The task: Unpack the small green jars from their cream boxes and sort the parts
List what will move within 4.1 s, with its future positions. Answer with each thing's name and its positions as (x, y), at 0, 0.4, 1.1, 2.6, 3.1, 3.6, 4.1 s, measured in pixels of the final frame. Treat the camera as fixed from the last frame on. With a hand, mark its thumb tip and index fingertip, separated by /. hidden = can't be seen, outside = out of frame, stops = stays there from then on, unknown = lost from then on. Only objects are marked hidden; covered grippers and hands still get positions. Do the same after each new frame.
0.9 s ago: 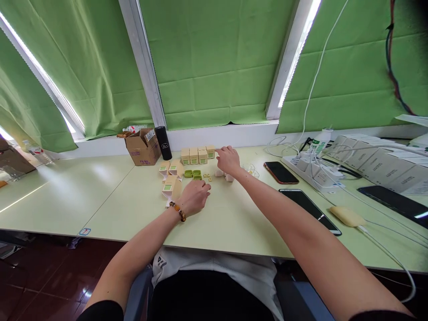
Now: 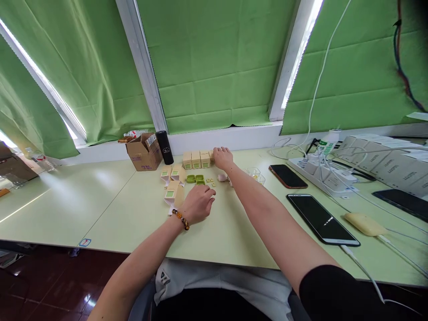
cream cardboard box: (213, 157) (216, 160) (213, 193) (213, 193) (213, 192) (214, 191) (217, 194)
left hand: (212, 199)/(214, 198) (205, 189)/(208, 182) (209, 202)/(212, 181) (201, 199)/(208, 182) (216, 205)/(208, 185) (214, 199)/(213, 183) (207, 201)/(218, 188)
right hand: (217, 160)/(214, 152) (218, 160)/(220, 152) (218, 204)/(216, 186) (217, 204)/(217, 183) (218, 198)/(215, 184) (218, 196)/(218, 181) (221, 200)/(217, 180)

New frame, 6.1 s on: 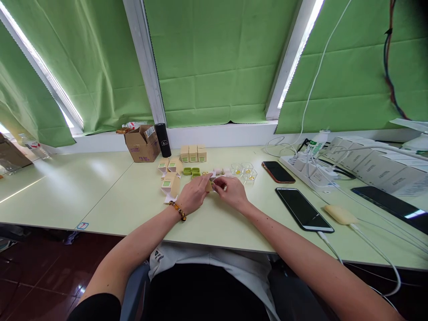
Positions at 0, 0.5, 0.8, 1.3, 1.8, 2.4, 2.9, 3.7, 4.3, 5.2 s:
cream cardboard box: (209, 185) (207, 181) (202, 177) (199, 171) (200, 170) (206, 164) (206, 168) (207, 167) (208, 171) (203, 164)
green jar base: hidden (214, 179) (225, 175) (216, 188) stops
clear plastic jar cover: hidden hidden (219, 176) (216, 193) stops
left hand: (206, 191)/(213, 174) (204, 187)/(209, 169) (202, 184)/(202, 165) (201, 176)/(190, 159) (195, 171)/(203, 170) (196, 172)/(197, 160) (205, 179)/(201, 165) (207, 182)/(202, 165) (209, 182)/(205, 167) (199, 173)/(194, 173)
right hand: (214, 185)/(214, 187) (218, 176)/(223, 179) (228, 168)/(232, 171) (220, 183)/(218, 185) (217, 179)/(213, 177) (209, 168)/(207, 168) (209, 172)/(208, 170) (211, 171)/(211, 171) (212, 169)/(209, 170) (210, 173)/(212, 166)

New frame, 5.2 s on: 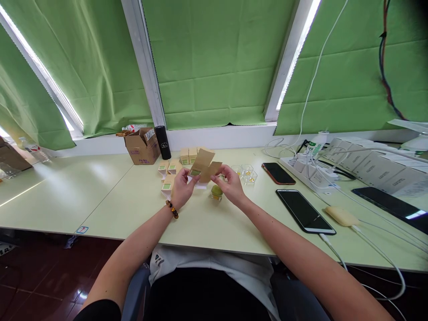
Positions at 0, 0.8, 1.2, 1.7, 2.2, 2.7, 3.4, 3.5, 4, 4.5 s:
cream cardboard box: (203, 167) (175, 148) (145, 182) (157, 189) (160, 188) stops
green jar base: (217, 191) (217, 191) (217, 191) (217, 191) (217, 191) (218, 190) (214, 180) (213, 180) (214, 180) (209, 179)
clear plastic jar cover: (217, 196) (217, 196) (217, 196) (217, 196) (217, 196) (217, 195) (214, 186) (213, 186) (214, 185) (215, 178)
left hand: (199, 175)/(194, 175) (172, 160)/(167, 161) (145, 179)/(134, 182) (159, 190)/(148, 193) (160, 187)/(151, 192) (194, 190)/(196, 181) (213, 187)/(211, 178) (214, 187)/(210, 177) (211, 182)/(208, 176) (210, 186)/(210, 173)
right hand: (211, 175)/(213, 168) (223, 179)/(220, 175) (220, 181)/(218, 178) (220, 182)/(217, 179) (223, 181)/(218, 179) (220, 199)/(215, 185) (213, 189)/(213, 176) (213, 189)/(215, 177) (212, 189)/(215, 177) (215, 187)/(219, 171)

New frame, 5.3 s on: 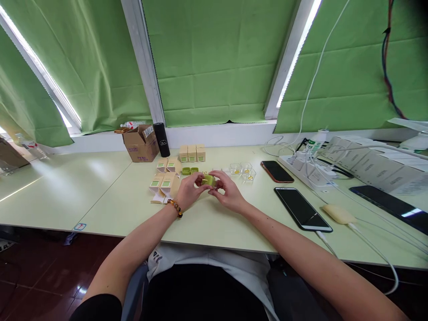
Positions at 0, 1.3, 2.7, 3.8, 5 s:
green jar base: (208, 180) (195, 175) (197, 175) (197, 175) (208, 175)
clear plastic jar cover: (213, 183) (217, 171) (243, 172) (244, 172) (247, 175)
left hand: (210, 184)/(205, 179) (194, 169)/(193, 173) (196, 170)/(195, 174) (196, 171)/(194, 174) (212, 182)/(210, 180)
right hand: (209, 189)/(208, 176) (221, 175)/(222, 169) (242, 174)/(239, 177) (249, 176)/(245, 168) (206, 179)/(205, 169)

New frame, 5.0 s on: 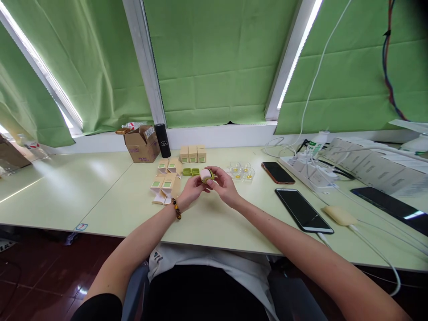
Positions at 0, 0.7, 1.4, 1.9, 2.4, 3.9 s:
green jar base: (209, 176) (208, 175) (209, 178) hidden hidden (205, 192)
pale pink jar insert: (205, 175) (206, 178) (207, 181) (209, 183) (209, 182) (196, 169)
left hand: (213, 183)/(211, 181) (208, 181)/(203, 173) (207, 185)/(210, 176) (209, 187)/(213, 178) (208, 186)/(213, 180) (195, 168)/(192, 164)
right hand: (206, 180)/(206, 170) (208, 182)/(212, 170) (209, 180)/(206, 174) (211, 180)/(207, 178) (211, 181)/(204, 180) (212, 197)/(206, 189)

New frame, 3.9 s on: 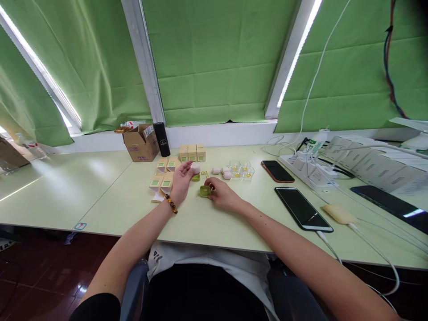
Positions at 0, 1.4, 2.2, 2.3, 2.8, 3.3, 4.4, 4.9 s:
green jar base: (205, 191) (205, 192) (209, 191) (211, 190) (210, 188) (206, 171) (211, 177) (210, 178)
pale pink jar insert: (195, 168) (216, 174) (217, 175) (218, 176) (217, 176) (217, 176) hidden hidden
left hand: (194, 166)/(192, 163) (198, 178)/(201, 173) (202, 198)/(210, 183) (204, 201)/(210, 185) (210, 195)/(214, 184) (203, 175)/(207, 167) (207, 178)/(205, 169) (206, 178)/(206, 179)
right hand: (212, 196)/(206, 188) (221, 176)/(216, 173) (223, 179)/(219, 169) (223, 179)/(218, 170) (224, 178)/(218, 171) (216, 180)/(215, 169) (209, 182)/(209, 171) (209, 184)/(206, 171)

